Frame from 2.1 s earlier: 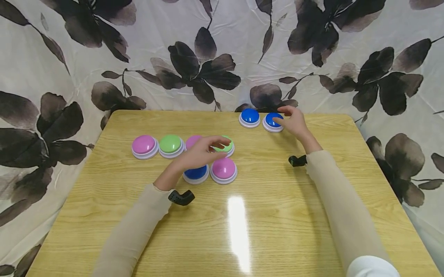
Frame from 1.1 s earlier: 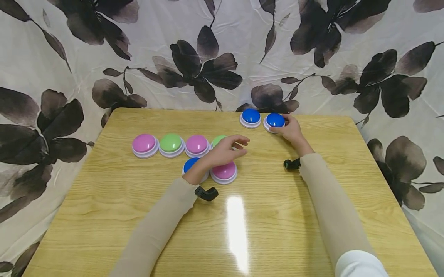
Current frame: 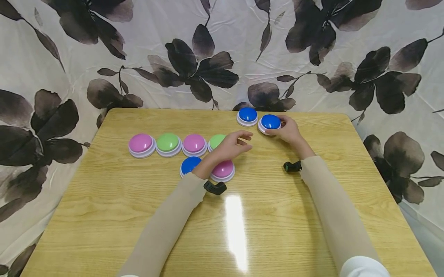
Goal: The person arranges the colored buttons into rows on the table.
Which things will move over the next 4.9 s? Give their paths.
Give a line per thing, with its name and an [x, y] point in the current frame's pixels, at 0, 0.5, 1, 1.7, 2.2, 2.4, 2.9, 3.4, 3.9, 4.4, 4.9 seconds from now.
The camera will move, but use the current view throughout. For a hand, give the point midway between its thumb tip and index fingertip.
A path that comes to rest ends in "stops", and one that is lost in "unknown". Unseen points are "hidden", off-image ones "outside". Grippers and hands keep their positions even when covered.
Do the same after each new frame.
blue button with white base: [270, 124] [267, 127] [261, 130] [247, 136] [228, 148] [222, 153] [203, 161] [181, 165] [167, 165] [163, 165] [164, 167]
left hand: [245, 140] [244, 136] [244, 133] [235, 136] [217, 148] [212, 153] [194, 160] [173, 163] [159, 164] stops
right hand: [264, 123] [260, 126] [254, 130] [241, 137] [227, 148] [221, 152] [202, 159] [181, 163] [168, 163] [163, 164] [164, 166]

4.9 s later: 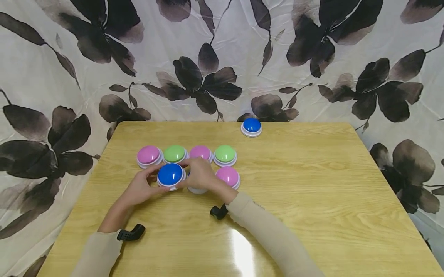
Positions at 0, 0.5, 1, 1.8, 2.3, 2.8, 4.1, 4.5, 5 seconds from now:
left hand: [165, 176] [165, 178] [165, 179] [165, 179] [165, 180] [166, 178] [189, 151] [199, 148] [209, 146]
right hand: [171, 175] [170, 178] [171, 178] [171, 178] [171, 177] [172, 175] [231, 129] [242, 123] [248, 123]

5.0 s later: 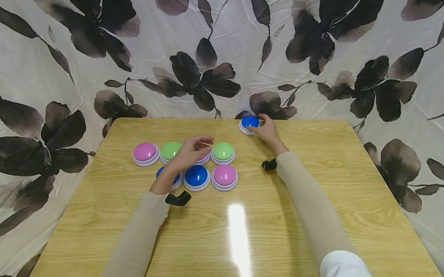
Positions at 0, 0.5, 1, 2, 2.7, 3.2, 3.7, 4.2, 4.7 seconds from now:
blue button with white base: [250, 124] [250, 125] [250, 125] [249, 136] [232, 142] [202, 152] [180, 155] [151, 166] [136, 173]
left hand: [207, 144] [218, 142] [223, 140] [231, 139] [220, 140] [193, 150] [171, 155] [144, 165] [129, 173]
right hand: [247, 121] [245, 123] [245, 124] [244, 135] [227, 140] [199, 149] [179, 154] [150, 164] [137, 171]

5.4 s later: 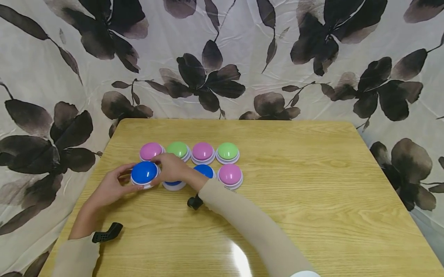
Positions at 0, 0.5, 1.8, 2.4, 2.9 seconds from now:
right hand: [144, 172] [145, 171] [145, 173] [146, 173] [156, 162]

